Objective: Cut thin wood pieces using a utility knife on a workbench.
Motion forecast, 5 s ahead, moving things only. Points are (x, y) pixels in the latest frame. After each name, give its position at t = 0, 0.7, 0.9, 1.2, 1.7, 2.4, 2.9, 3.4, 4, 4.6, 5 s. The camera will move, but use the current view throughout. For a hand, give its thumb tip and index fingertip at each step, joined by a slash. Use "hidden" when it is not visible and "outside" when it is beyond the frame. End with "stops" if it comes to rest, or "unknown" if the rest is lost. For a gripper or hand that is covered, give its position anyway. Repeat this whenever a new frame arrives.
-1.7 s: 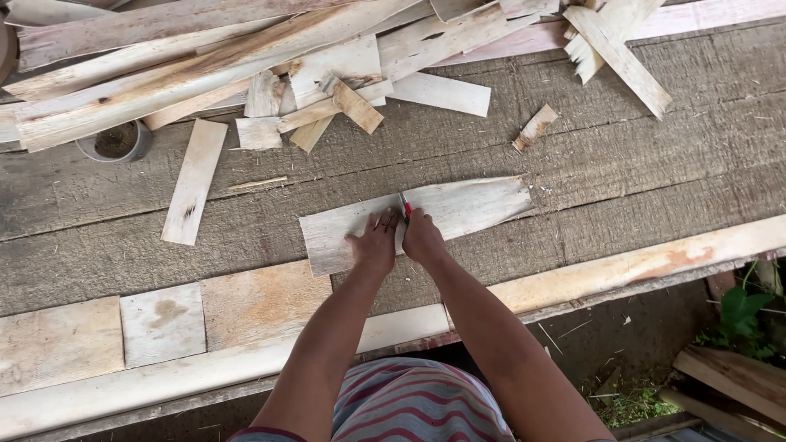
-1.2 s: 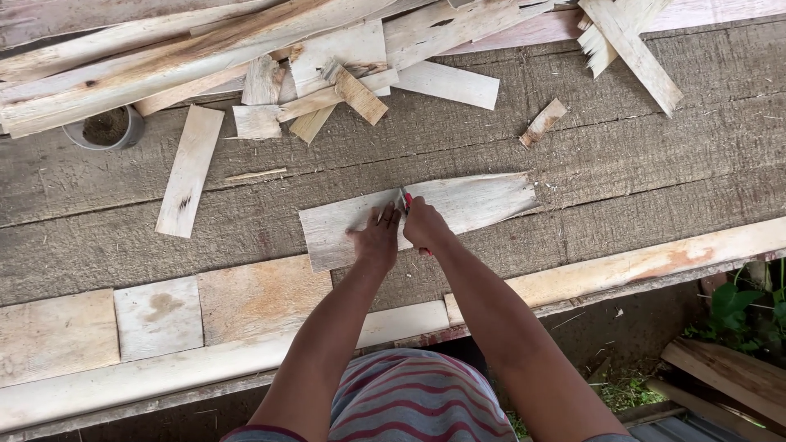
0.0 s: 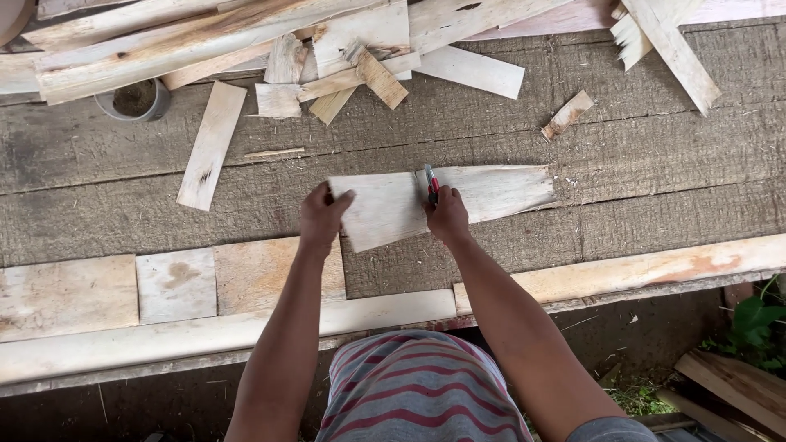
red utility knife: (434, 188) (439, 192) (440, 192) (442, 194) (439, 222) (433, 209) (430, 197) (425, 190) (424, 190) (442, 221) (420, 193)
pale rectangular veneer piece: (379, 209) (377, 210) (368, 216) (378, 224) (369, 217) (359, 180) (358, 182) (355, 183) (355, 181) (354, 184) (349, 192)
tapered pale veneer piece with ragged end: (488, 193) (492, 189) (490, 190) (487, 191) (487, 191) (469, 139) stops
left hand: (349, 200)/(338, 189) (346, 197)/(339, 180) (333, 215)/(327, 203) (343, 225)/(337, 209) (321, 211)/(321, 216) (313, 182)/(311, 188) (402, 180)/(418, 156) (388, 184)/(415, 163) (388, 181)/(415, 160) (399, 192)/(414, 165) (372, 203)/(375, 177)
right hand: (426, 202)/(439, 200) (426, 212)/(442, 205) (425, 215)/(442, 205) (429, 216)/(444, 206) (430, 237)/(440, 237) (434, 225)/(436, 221) (431, 215)/(434, 210) (429, 216)/(430, 207) (428, 217)/(429, 203) (440, 240)/(446, 235) (414, 210)/(426, 204)

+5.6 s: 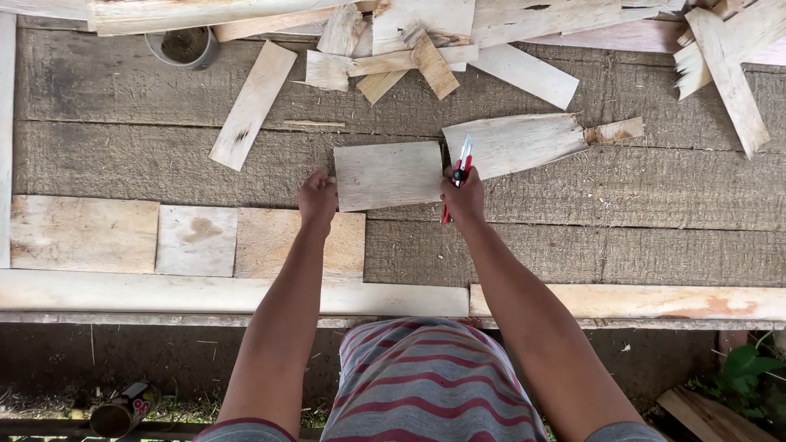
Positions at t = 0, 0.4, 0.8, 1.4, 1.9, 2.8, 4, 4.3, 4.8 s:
red utility knife: (461, 172) (492, 216) (519, 234) (501, 228) (470, 238) (465, 230) (473, 258) (467, 211) (465, 231)
pale rectangular veneer piece: (388, 176) (422, 195) (441, 216) (431, 219) (431, 219) stops
left hand: (333, 179)/(326, 172) (370, 192)/(367, 180) (388, 209)/(390, 199) (444, 248)/(456, 210) (443, 260)/(453, 208) (442, 254)/(450, 203) (443, 252)/(447, 197) stops
right hand: (441, 180)/(451, 175) (468, 218)/(481, 212) (491, 237)/(503, 229) (483, 236)/(493, 237) (459, 249)/(470, 249) (461, 247)/(465, 246) (463, 276)/(473, 273) (460, 226)/(467, 226) (460, 249)/(464, 247)

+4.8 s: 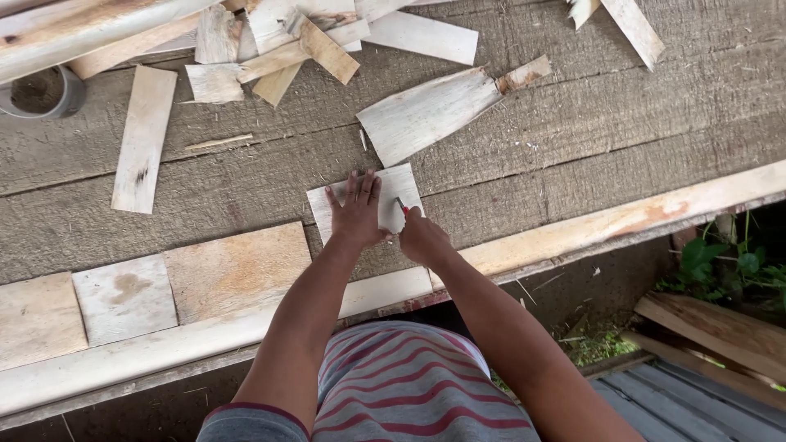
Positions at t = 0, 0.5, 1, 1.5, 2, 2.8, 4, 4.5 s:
red utility knife: (405, 211) (415, 246) (456, 223) (432, 200) (428, 204) (423, 209) stops
pale rectangular veneer piece: (366, 204) (366, 203) (369, 198) (375, 235) (372, 237) (369, 244) stops
left hand: (391, 236)/(378, 181) (392, 235)/(377, 180) (377, 220)/(391, 200) (382, 218)/(388, 200) (380, 214)/(378, 194) (383, 271)/(371, 231) (309, 234)/(309, 221) (298, 228)/(303, 219)
right hand: (405, 231)/(410, 227) (415, 262)/(419, 259) (439, 236)/(449, 222) (404, 214)/(421, 207) (401, 215)/(421, 209) (407, 228)/(425, 216) stops

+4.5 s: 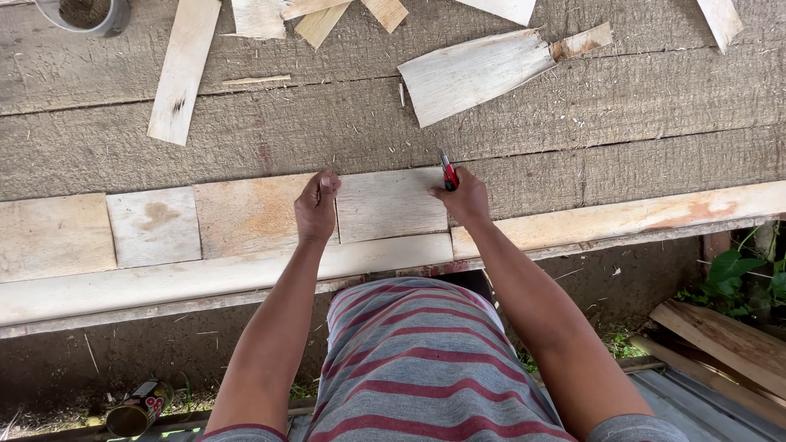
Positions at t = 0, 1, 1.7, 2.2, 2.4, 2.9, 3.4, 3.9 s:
red utility knife: (450, 176) (524, 158) (601, 162) (598, 167) (595, 169) (562, 151) (557, 104) (538, 65)
pale rectangular veneer piece: (392, 204) (466, 187) (541, 181) (548, 180) (546, 181) stops
tapered pale veneer piece with ragged end: (474, 75) (474, 75) (474, 75) (474, 75) (474, 75) (474, 75) (470, 75) (456, 86)
left hand: (325, 178)/(331, 171) (406, 168)/(410, 184) (487, 170)/(486, 173) (499, 172)/(498, 173) (504, 173)/(501, 171) (477, 148)/(474, 151) (477, 99)/(458, 98) (417, 96)/(386, 95)
right hand: (430, 193)/(449, 187) (505, 173)/(521, 169) (578, 171)/(594, 168) (575, 174)/(595, 168) (571, 176)/(593, 172) (542, 157)/(562, 150) (537, 110)/(547, 101) (524, 66)/(540, 55)

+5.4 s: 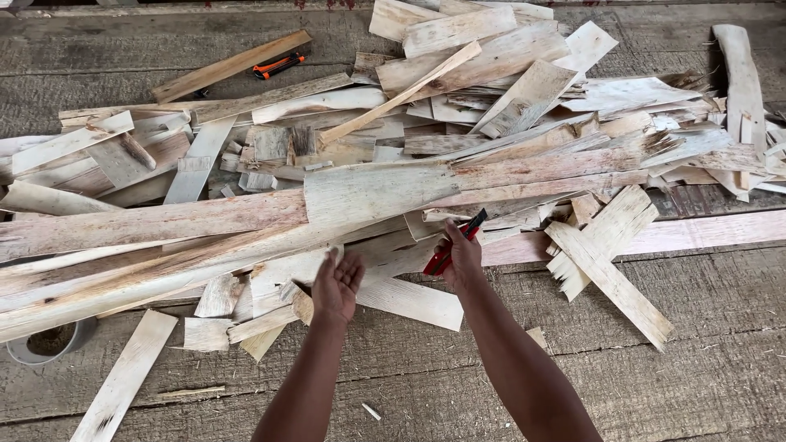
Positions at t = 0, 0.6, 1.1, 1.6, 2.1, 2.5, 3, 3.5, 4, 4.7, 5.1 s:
red utility knife: (454, 243) (465, 263) (439, 210) (417, 114) (426, 108) (460, 114) (444, 414) outside outside outside outside
tapered pale veneer piece with ragged end: (378, 193) (376, 200) (368, 207) (362, 212) (362, 212) (362, 212) (362, 212) (362, 212) hidden hidden hidden
long tan veneer sheet with dark knot: (474, 60) (474, 60) (474, 60) (474, 60) (455, 77) (543, 59) (491, 302) (445, 441) (446, 431) (422, 415) (344, 359)
thin narrow wood strip: (400, 95) (400, 95) (400, 95) (400, 95) (392, 108) (408, 158) (379, 177) hidden hidden hidden hidden
left hand: (329, 254)/(339, 251) (378, 236)/(363, 213) (391, 207)/(372, 185) (393, 206)/(377, 175) (392, 205)/(376, 180) (401, 219)/(381, 187) (411, 378)/(405, 368) outside/(323, 441) outside outside outside
right hand: (445, 221)/(452, 229) (450, 243)/(461, 253) (427, 180)/(423, 191) (409, 108)/(415, 98) (412, 110)/(413, 106) (454, 128)/(459, 119) (432, 400)/(438, 402) outside outside/(533, 436) outside outside

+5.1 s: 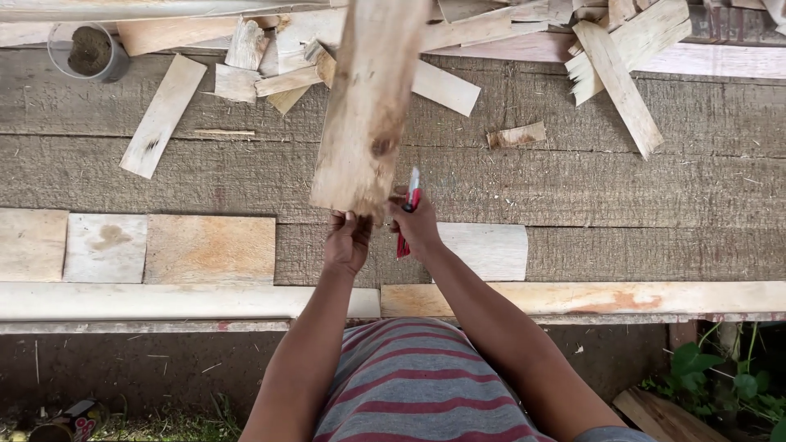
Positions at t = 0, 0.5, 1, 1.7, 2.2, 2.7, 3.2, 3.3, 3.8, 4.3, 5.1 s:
red utility knife: (409, 211) (411, 196) (441, 177) (459, 237) (491, 240) (474, 229) (495, 243) (488, 249) (515, 255) (520, 261) (518, 272)
pale rectangular veneer piece: (479, 253) (479, 253) (479, 253) (483, 252) (535, 247) (558, 254) stops
long tan veneer sheet with dark knot: (371, 92) (307, 110) (305, 179) (348, 202) (350, 202) (349, 201) (368, 210) (363, 215) (392, 224) (402, 229) (395, 255)
left hand: (350, 214)/(347, 210) (314, 224)/(320, 219) (328, 219)/(329, 217) (371, 232)/(380, 238) (369, 232)/(378, 238) (333, 233)/(337, 238) (319, 247)/(322, 252) (318, 253)/(321, 256) (305, 252)/(310, 256) (293, 246)/(286, 237) (251, 263)/(274, 268)
right hand: (384, 204)/(399, 192) (393, 215)/(398, 194) (435, 194)/(432, 171) (430, 255)/(457, 240) (475, 249)/(494, 243) (458, 223)/(464, 222) (477, 238)/(478, 237) (469, 245)/(467, 244) (500, 255)/(499, 261) (506, 263)/(506, 255) (505, 274)/(501, 265)

